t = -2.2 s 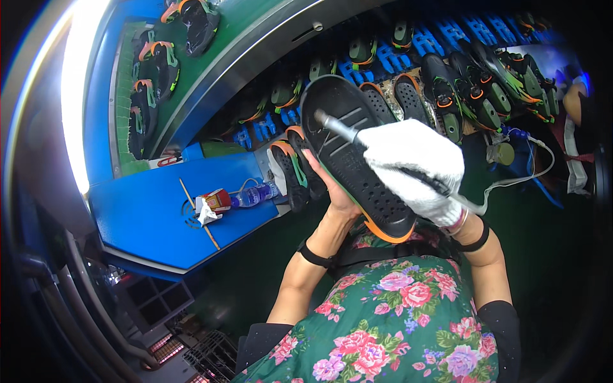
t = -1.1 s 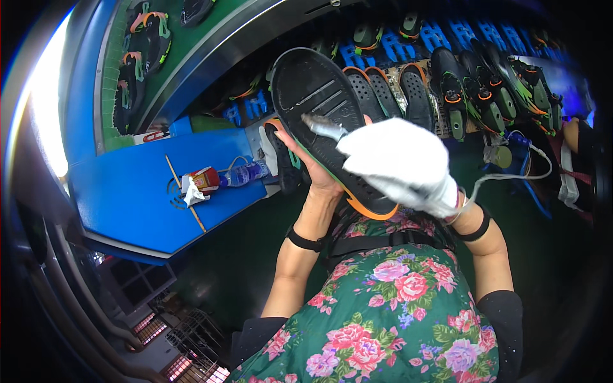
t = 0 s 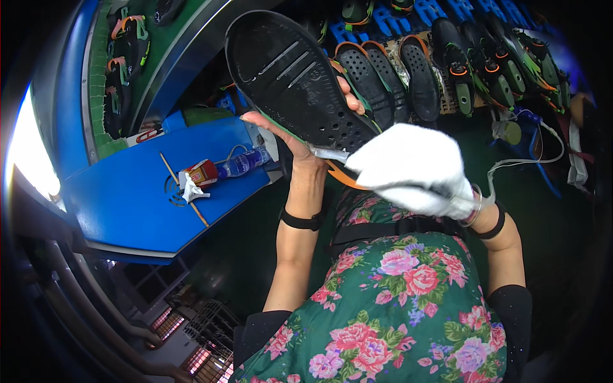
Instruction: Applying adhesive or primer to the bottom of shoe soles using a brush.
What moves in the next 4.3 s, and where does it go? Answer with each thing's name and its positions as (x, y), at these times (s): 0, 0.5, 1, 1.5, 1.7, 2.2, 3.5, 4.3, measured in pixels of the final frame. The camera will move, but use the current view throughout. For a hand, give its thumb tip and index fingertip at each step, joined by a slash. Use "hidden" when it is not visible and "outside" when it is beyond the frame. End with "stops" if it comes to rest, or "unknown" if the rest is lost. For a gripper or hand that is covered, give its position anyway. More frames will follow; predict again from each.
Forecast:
black shoe sole with orange and green trim: (299, 93) (296, 87) (302, 81) (301, 77) (307, 77) (321, 77) (367, 99) (363, 111)
glue brush with feed tube: (375, 169) (382, 163) (397, 164) (395, 170) (392, 178) (402, 165) (393, 175) (416, 139)
left hand: (235, 125)/(317, 66) (227, 124)/(323, 64) (225, 115)/(332, 61) (225, 110)/(325, 44) (229, 106)/(327, 48) (239, 100)/(336, 45) (309, 60)/(384, 76) (309, 115)/(363, 101)
right hand: (375, 185)/(363, 180) (386, 179)/(379, 173) (394, 175)/(394, 168) (395, 184)/(390, 176) (388, 192)/(382, 186) (403, 177)/(405, 172) (392, 188)/(382, 188) (408, 146)/(401, 139)

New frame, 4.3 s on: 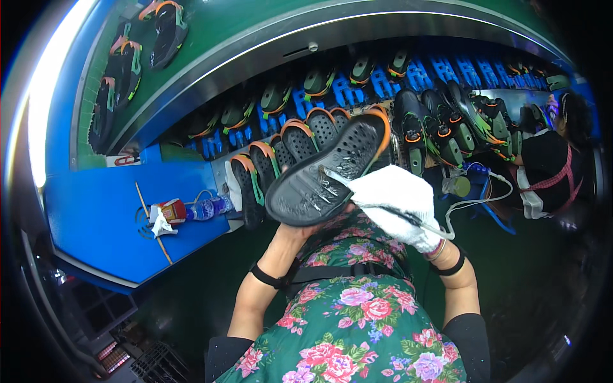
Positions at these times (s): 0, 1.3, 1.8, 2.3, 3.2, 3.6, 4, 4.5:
black shoe sole with orange and green trim: (328, 172) (325, 155) (313, 124) (302, 126) (323, 130) (351, 139) (365, 147) (339, 131)
glue brush with feed tube: (372, 198) (363, 168) (351, 185) (364, 189) (358, 201) (354, 225) (356, 218) (352, 202)
left hand: (280, 172)/(328, 164) (296, 163)/(343, 153) (284, 146)/(343, 126) (273, 138)/(324, 110) (273, 136)/(341, 122) (303, 137)/(352, 136) (301, 141)/(342, 141) (296, 127)/(339, 125)
right hand: (365, 204)/(359, 198) (363, 183)/(353, 168) (346, 200)/(338, 191) (356, 200)/(352, 195) (356, 207)/(353, 203) (357, 240)/(349, 237) (359, 232)/(345, 230) (350, 220)/(347, 215)

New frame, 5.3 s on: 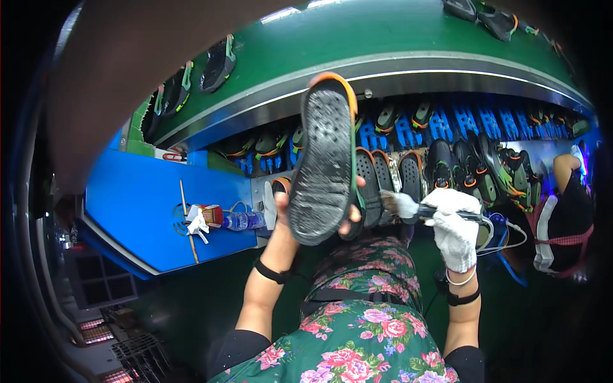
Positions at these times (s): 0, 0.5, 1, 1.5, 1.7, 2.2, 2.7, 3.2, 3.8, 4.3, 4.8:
black shoe sole with orange and green trim: (324, 161) (262, 70) hidden hidden hidden hidden hidden hidden hidden hidden hidden
black shoe sole with orange and green trim: hidden hidden hidden hidden hidden (441, 31) (342, 203) (383, 251) (380, 210) (380, 209) (356, 211)
glue brush with feed tube: (429, 210) (411, 207) (413, 211) (432, 209) (452, 211) (472, 217) (451, 204) (420, 208) (411, 191) (400, 192) (370, 224)
left hand: (274, 196)/(347, 162) (251, 80)/(264, 62) (261, 70)/(258, 61) (363, 70)/(346, 46) (430, 50)/(413, 29) (425, 38)/(426, 26) (303, 130)/(313, 132) (351, 212)/(406, 234) (327, 192)/(381, 174) (326, 204)/(383, 186) (314, 210)/(363, 190)
right hand: (435, 219)/(435, 211) (419, 211)/(415, 199) (420, 214)/(416, 202) (437, 209)/(428, 200) (456, 212)/(449, 203) (475, 220)/(470, 210) (459, 215)/(459, 215) (425, 216)/(419, 214) (412, 201)/(411, 191) (403, 207)/(398, 203) (377, 244)/(365, 227)

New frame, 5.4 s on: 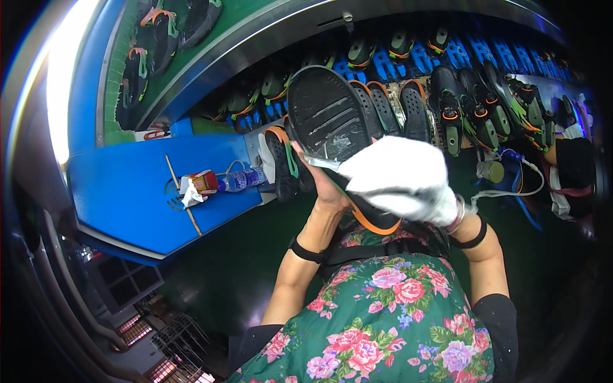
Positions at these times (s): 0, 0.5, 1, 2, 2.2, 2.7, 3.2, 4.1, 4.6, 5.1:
black shoe sole with orange and green trim: (337, 144) (327, 128) (316, 116) (306, 103) (307, 100) (305, 95) (322, 91) (376, 117) (368, 129) (368, 139)
glue brush with feed tube: (364, 179) (367, 158) (378, 159) (384, 168) (382, 179) (385, 188) (390, 187) (393, 205) (388, 198) (417, 162)
left hand: (287, 150)/(335, 117) (271, 136)/(326, 99) (253, 131)/(340, 91) (236, 126)/(334, 91) (235, 123)/(335, 90) (228, 125)/(331, 78) (243, 106)/(341, 67) (311, 81)/(390, 103) (327, 82)/(386, 112) (363, 149)/(376, 144)
right hand: (369, 190)/(353, 176) (369, 179)/(352, 174) (377, 178)/(373, 166) (381, 185)/(380, 178) (380, 195)/(377, 191) (384, 196)/(383, 194) (393, 201)/(390, 190) (399, 219)/(388, 212) (392, 205)/(384, 197) (409, 166)/(402, 156)

